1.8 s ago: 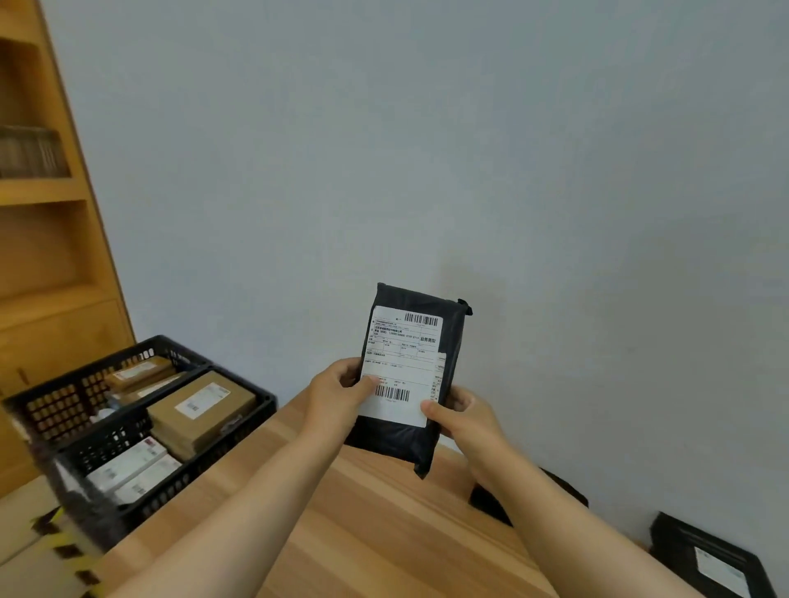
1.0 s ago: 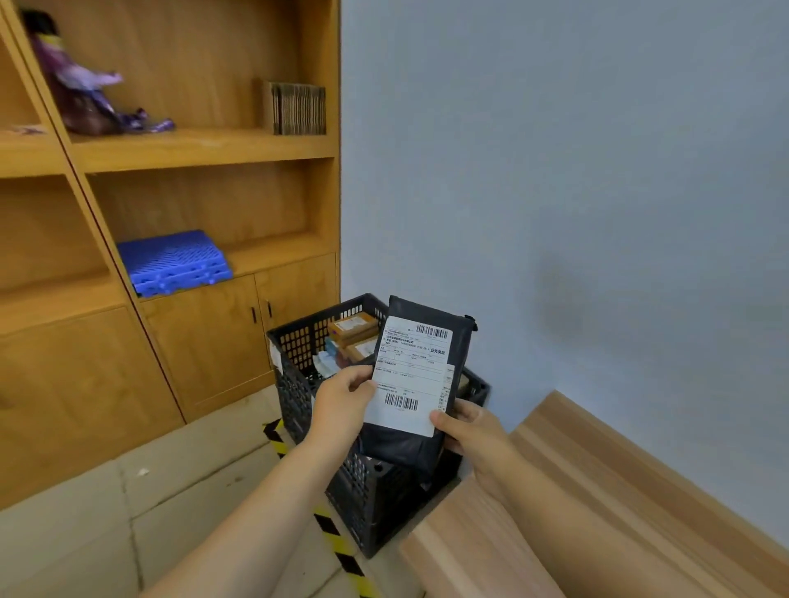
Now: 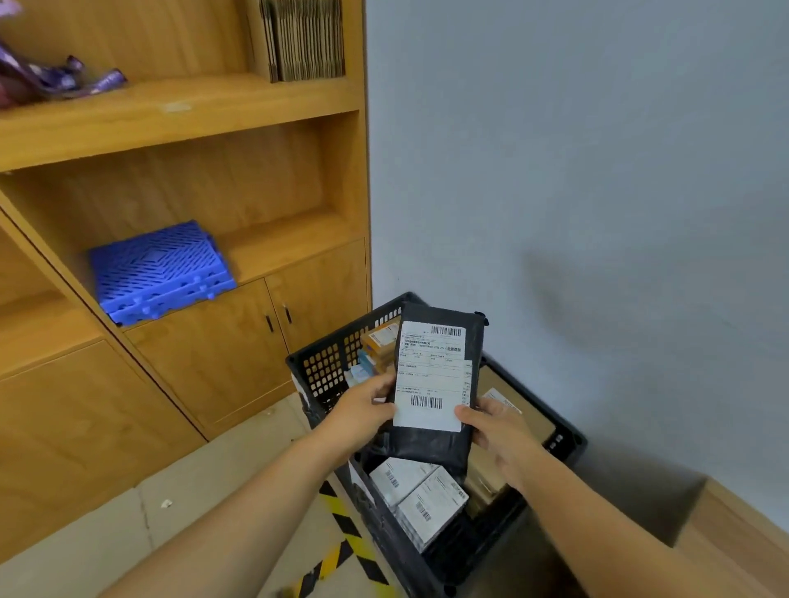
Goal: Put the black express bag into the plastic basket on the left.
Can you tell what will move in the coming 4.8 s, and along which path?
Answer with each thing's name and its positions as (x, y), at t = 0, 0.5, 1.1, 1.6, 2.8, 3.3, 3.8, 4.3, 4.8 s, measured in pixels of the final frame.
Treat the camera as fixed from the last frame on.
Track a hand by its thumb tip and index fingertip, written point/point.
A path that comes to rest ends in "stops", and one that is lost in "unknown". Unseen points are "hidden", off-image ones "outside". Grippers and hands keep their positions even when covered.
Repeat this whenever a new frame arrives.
black express bag with white label: (434, 386) (353, 354) (353, 336) (344, 356) (342, 382) (342, 385) (347, 386) (342, 382) (350, 376)
left hand: (397, 405)/(409, 371) (318, 367)/(336, 350) (327, 335)/(340, 328) (325, 351)/(337, 344) (328, 377)/(346, 366) (324, 382)/(342, 358) (339, 386)/(345, 373) (336, 372)/(335, 368) (338, 365)/(368, 353)
right hand: (455, 415)/(452, 402) (364, 373)/(368, 371) (358, 349)/(363, 352) (340, 370)/(343, 378) (335, 391)/(346, 402) (336, 396)/(355, 406) (338, 390)/(348, 399) (337, 397)/(340, 395) (359, 381)/(360, 380)

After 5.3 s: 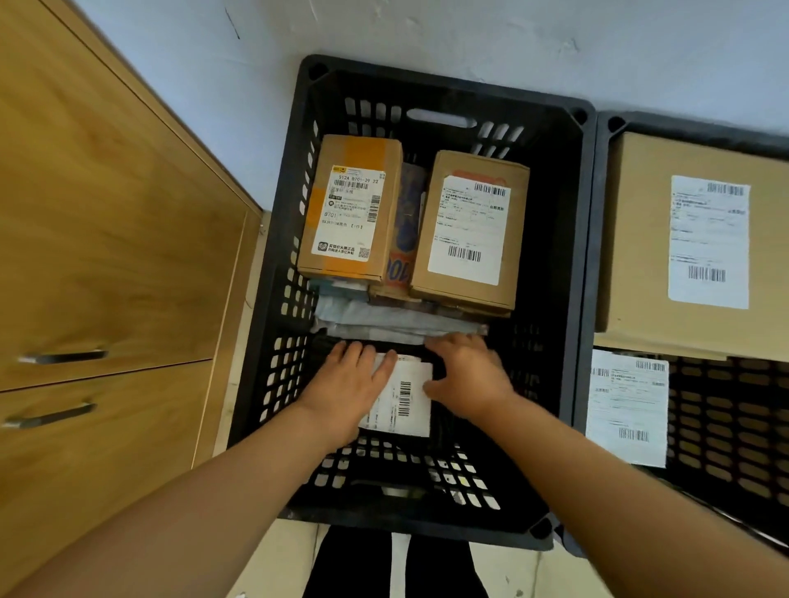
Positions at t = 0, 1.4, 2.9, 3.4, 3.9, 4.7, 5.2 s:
black express bag with white label: (403, 395) (389, 383) hidden hidden hidden hidden hidden
left hand: (357, 415)/(394, 340) (335, 419)/(363, 384) unknown
right hand: (427, 378)/(425, 330) (456, 425)/(442, 381) unknown

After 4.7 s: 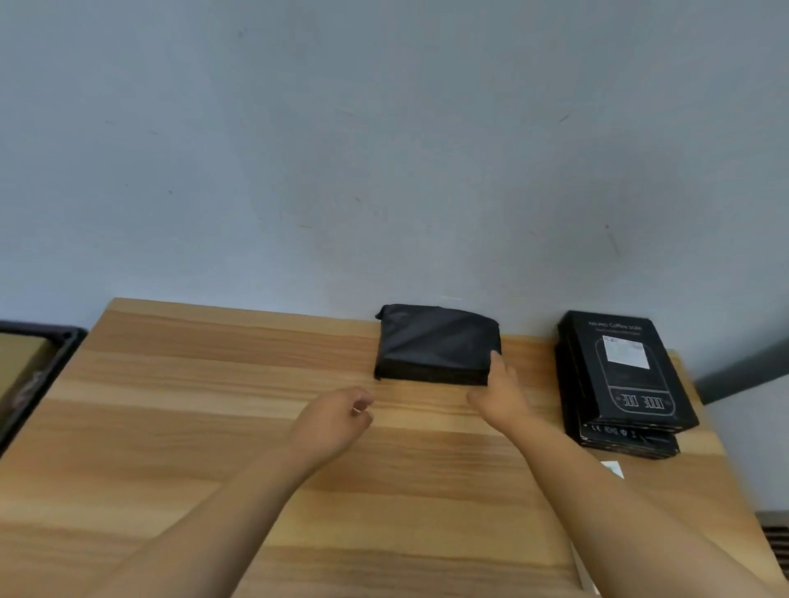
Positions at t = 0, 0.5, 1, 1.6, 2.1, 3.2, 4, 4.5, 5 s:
black express bag with white label: (438, 344) (416, 363) (407, 383) (355, 272) (303, 211) (288, 101) (325, 194) (303, 214) (341, 133)
left hand: (369, 411)/(374, 395) (367, 413)/(369, 398) (348, 426)/(353, 409) (331, 331)/(318, 313) (181, 241)/(175, 202) outside (191, 140)/outside (202, 238)/(190, 161) (242, 134)/(248, 115)
right hand: (470, 393)/(489, 350) (432, 372)/(471, 326) (421, 424)/(451, 353) (312, 357)/(427, 282) (312, 202)/(328, 240) (334, 30)/(297, 89) (320, 96)/outside outside (358, 234)/(386, 164)

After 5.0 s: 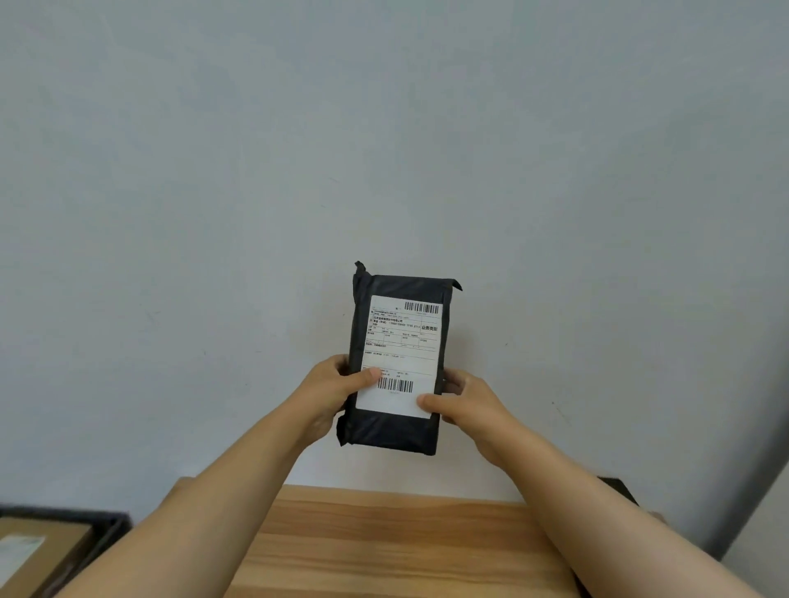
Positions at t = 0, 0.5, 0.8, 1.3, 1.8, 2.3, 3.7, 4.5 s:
black express bag with white label: (398, 361) (310, 402) (99, 457) outside outside outside outside outside
left hand: (380, 370)/(375, 361) (284, 412)/(275, 390) (81, 469)/(77, 442) outside outside outside outside outside
right hand: (419, 404)/(424, 376) (334, 444)/(338, 417) (150, 498)/(166, 461) outside outside outside outside outside

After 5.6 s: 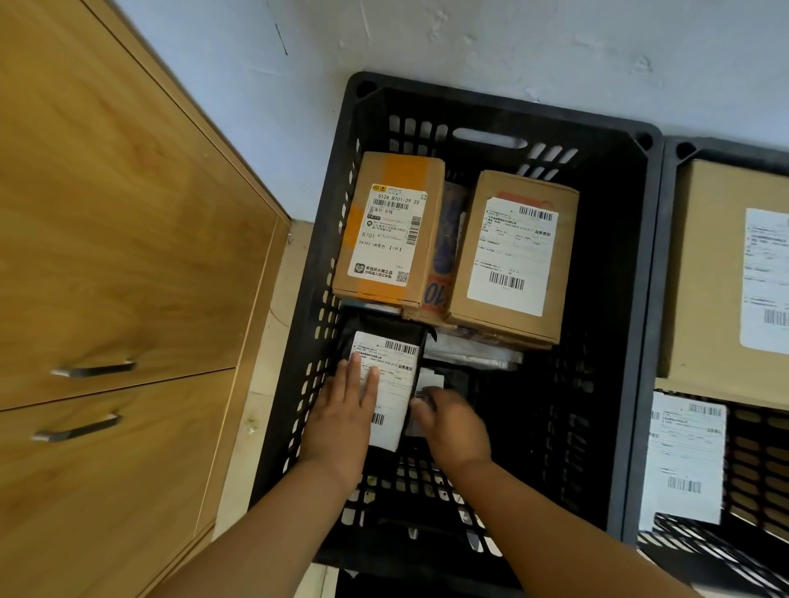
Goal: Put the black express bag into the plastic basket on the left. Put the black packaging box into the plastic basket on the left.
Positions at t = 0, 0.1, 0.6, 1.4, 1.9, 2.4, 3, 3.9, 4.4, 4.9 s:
black express bag with white label: (382, 392) (381, 391) (373, 389) (374, 391) (375, 393) (405, 436) (405, 436) hidden hidden hidden
left hand: (350, 426)/(371, 357) (373, 430)/(388, 355) (403, 455)/(412, 394) (382, 458)/(389, 356) (386, 443)/(405, 359) (517, 501)/(549, 375) unknown
right hand: (412, 401)/(420, 391) (431, 408)/(449, 371) (446, 427)/(447, 356) (439, 437)/(449, 364) (459, 446)/(463, 377) outside unknown

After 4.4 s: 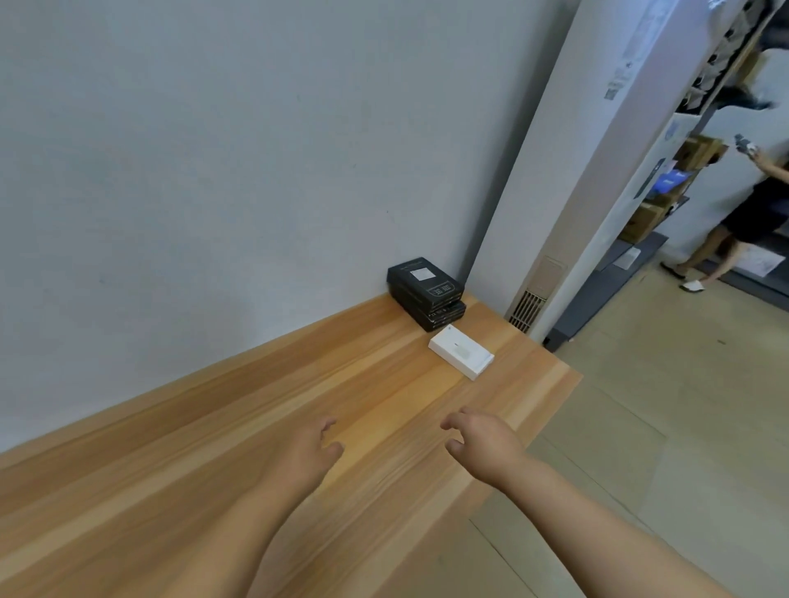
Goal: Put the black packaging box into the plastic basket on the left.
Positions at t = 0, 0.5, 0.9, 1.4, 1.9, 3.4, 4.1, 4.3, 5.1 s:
black coffee scale box: (425, 281) (425, 281) (425, 281) (427, 283) (421, 288) (350, 152) (347, 164) (340, 151) (355, 219)
left hand: (340, 441)/(335, 414) (387, 370)/(377, 357) (434, 335)/(424, 328) (441, 298)/(431, 289) (418, 289)/(419, 292) (328, 141)/(340, 126) (355, 182)/(339, 135) (351, 195)/(340, 115) (359, 186)/(354, 164)
right hand: (448, 433)/(439, 417) (462, 353)/(455, 348) (473, 298)/(467, 295) (456, 281)/(454, 285) (454, 279)/(454, 281) (422, 147)/(409, 153) (421, 154)/(400, 135) (416, 167)/(401, 133) (394, 162)/(366, 114)

